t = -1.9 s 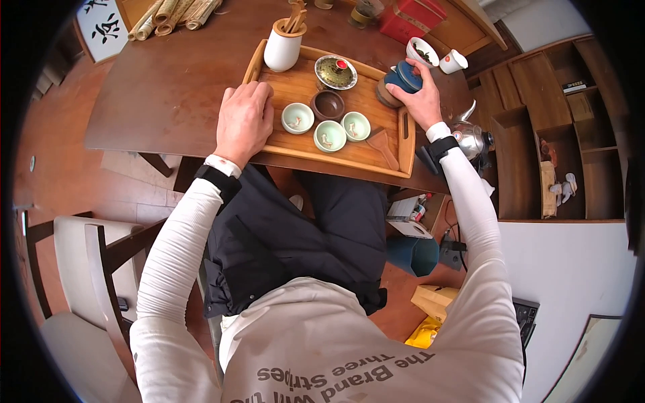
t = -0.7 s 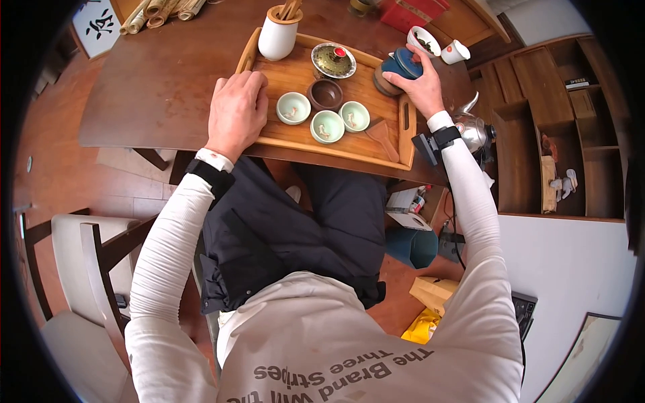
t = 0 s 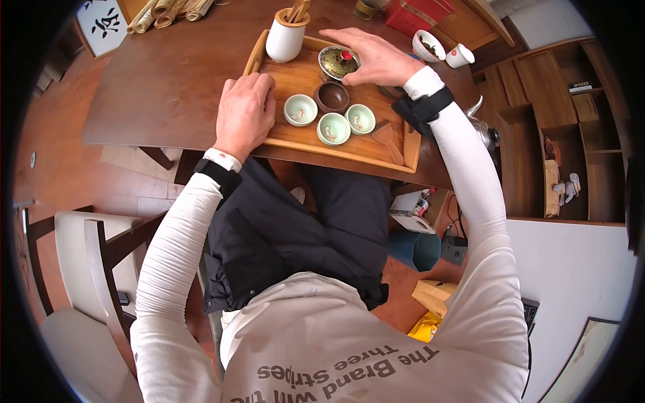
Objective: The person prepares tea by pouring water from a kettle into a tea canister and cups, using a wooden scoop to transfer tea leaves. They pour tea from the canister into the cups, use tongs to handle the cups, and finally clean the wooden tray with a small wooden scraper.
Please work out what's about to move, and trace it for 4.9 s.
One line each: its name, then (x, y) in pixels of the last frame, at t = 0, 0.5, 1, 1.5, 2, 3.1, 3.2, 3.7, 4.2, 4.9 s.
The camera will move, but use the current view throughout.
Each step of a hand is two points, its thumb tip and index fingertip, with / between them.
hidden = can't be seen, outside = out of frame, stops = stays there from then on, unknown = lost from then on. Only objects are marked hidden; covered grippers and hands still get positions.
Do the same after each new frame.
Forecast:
blue lidded ceramic teapot: (391, 90) (391, 90) (406, 76) (406, 77) (405, 97) (405, 100) (400, 104) (398, 96) (360, 76) (337, 93)
right hand: (348, 77)/(324, 31) (333, 69)/(329, 28) (396, 88)/(415, 49) (394, 85)/(416, 52) (396, 116)/(402, 65) (411, 117)/(395, 70) (406, 120)/(389, 75) (404, 115)/(386, 65) (370, 93)/(344, 45) (354, 107)/(318, 67)

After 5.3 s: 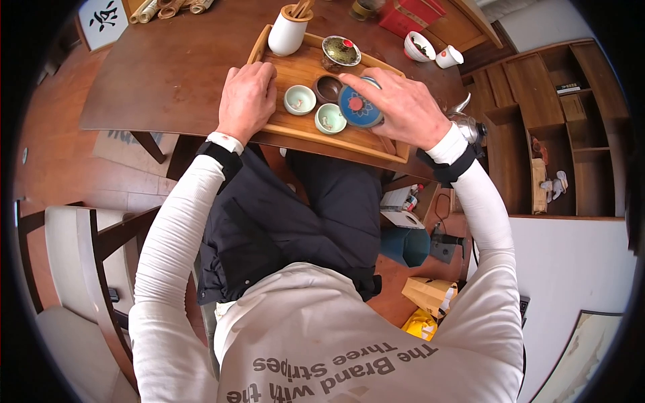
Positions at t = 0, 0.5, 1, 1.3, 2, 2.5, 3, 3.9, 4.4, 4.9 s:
blue lidded ceramic teapot: (361, 103) (383, 86) (408, 60) (396, 73) stops
pale green teacup with koi fish: (299, 100) (299, 100) (299, 100) (299, 100) (299, 100) (299, 100) (299, 100) (297, 91) (298, 94) (309, 70)
left hand: (270, 82)/(271, 78) (271, 81)/(272, 76) (271, 81)/(272, 78) (271, 81)/(272, 78) (272, 82)/(273, 79) (280, 78)/(276, 77) (301, 104)/(291, 76) (305, 107)/(294, 81) (304, 108)/(293, 82) (315, 87)/(308, 57)
right hand: (375, 115)/(347, 78) (391, 107)/(376, 59) (396, 70)/(417, 36) (385, 81)/(404, 49) (414, 80)/(435, 58) (425, 112)/(412, 119) (405, 122)/(400, 128) stops

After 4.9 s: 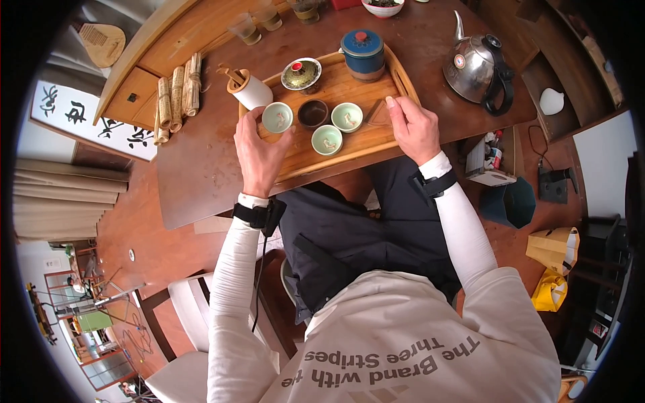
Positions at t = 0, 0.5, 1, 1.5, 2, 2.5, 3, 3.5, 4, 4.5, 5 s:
pale green teacup with koi fish: (277, 118) (264, 106) (266, 25) (249, 53) (250, 110) (337, 192) (262, 236) (284, 135) (292, 139) stops
left hand: (290, 128)/(264, 112) (280, 112)/(252, 102) (288, 26)/(250, 29) (271, 56)/(235, 55) (276, 124)/(231, 103) (350, 235)/(279, 145) (432, 334)/(115, 78) (300, 148)/(272, 124) (305, 148)/(283, 133) (270, 128)/(255, 122) (238, 72)/(228, 78)

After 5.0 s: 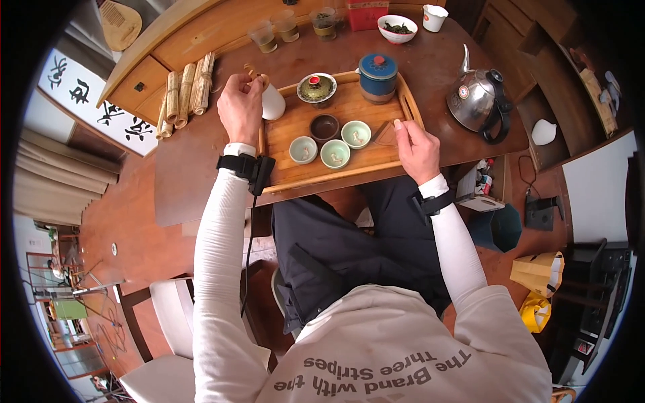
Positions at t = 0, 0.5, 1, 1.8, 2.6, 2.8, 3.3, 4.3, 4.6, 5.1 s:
olive gaiwan lid with red knob: (316, 87) (316, 87) (316, 87) (316, 87) (316, 87) (316, 87) (315, 73) (391, 149) stops
left hand: (260, 76)/(248, 80) (252, 87)/(238, 85) (259, 145)/(250, 130) (256, 154)/(255, 134) stops
right hand: (397, 123)/(402, 133) (397, 124)/(402, 131) (398, 124)/(402, 131) (385, 121)/(390, 122) (301, 106)/(286, 72) (296, 97)/(285, 68) (309, 76)/(312, 65) (278, 88)/(283, 75) (250, 81)/(257, 73) (244, 90)/(258, 81)

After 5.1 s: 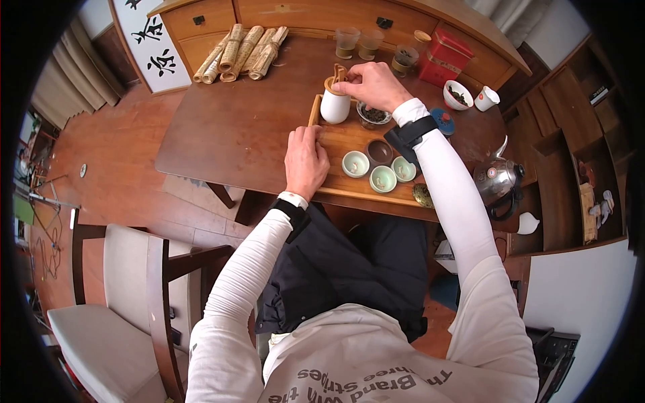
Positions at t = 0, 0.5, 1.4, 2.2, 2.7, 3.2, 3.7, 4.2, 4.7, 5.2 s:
wooden tea scoop: hidden hidden hidden (350, 74) (399, 97) (451, 144) (471, 134) (459, 133) (443, 124) (466, 107)
thin flat bamboo tea pick: hidden hidden hidden hidden (430, 76) (460, 145) (472, 148) (483, 142) (481, 144) (494, 129)
right hand: (337, 84)/(349, 83) (339, 80)/(350, 79) (339, 79)/(341, 72) (360, 51)/(357, 36) (424, 77)/(420, 67) (478, 116)/(465, 101) (473, 139)/(461, 132) (474, 145)/(464, 139) (494, 136)/(480, 133) (508, 123)/(495, 124)

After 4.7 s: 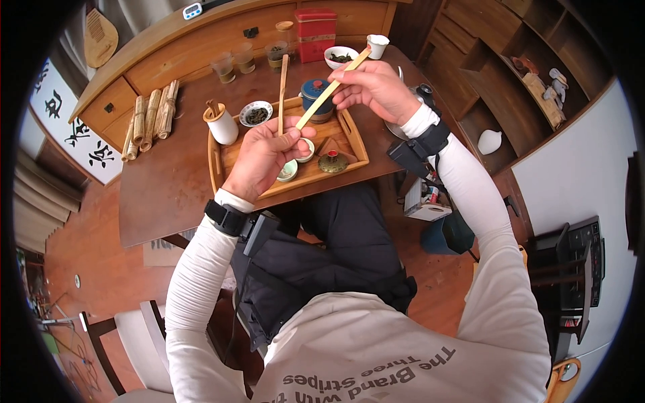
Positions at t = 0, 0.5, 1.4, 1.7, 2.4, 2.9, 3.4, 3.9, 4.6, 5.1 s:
wooden tea scoop: (282, 95) (305, 65) (332, 52) (333, 56) (329, 56) (310, 23) (233, 92) (243, 110) (213, 136) (206, 121)
thin flat bamboo tea pick: (333, 88) (343, 66) (354, 42) (349, 46) (343, 44) (331, 9) (264, 71) (273, 92) (251, 103) (210, 127)
left hand: (295, 126)/(304, 124) (309, 89)/(319, 97) (328, 44)/(320, 42) (328, 47)/(322, 46) (320, 52)/(316, 51) (298, 20)/(303, 27) (220, 92)/(221, 98) (231, 122)/(228, 125) (201, 160)/(215, 163) (194, 157)/(206, 153)
right hand: (339, 73)/(328, 79) (351, 52)/(344, 61) (359, 34)/(358, 37) (351, 36)/(351, 40) (346, 35)/(346, 39) outside/(332, 3) (264, 61)/(267, 64) (279, 81)/(278, 85) (266, 80)/(261, 88) (202, 121)/(212, 126)

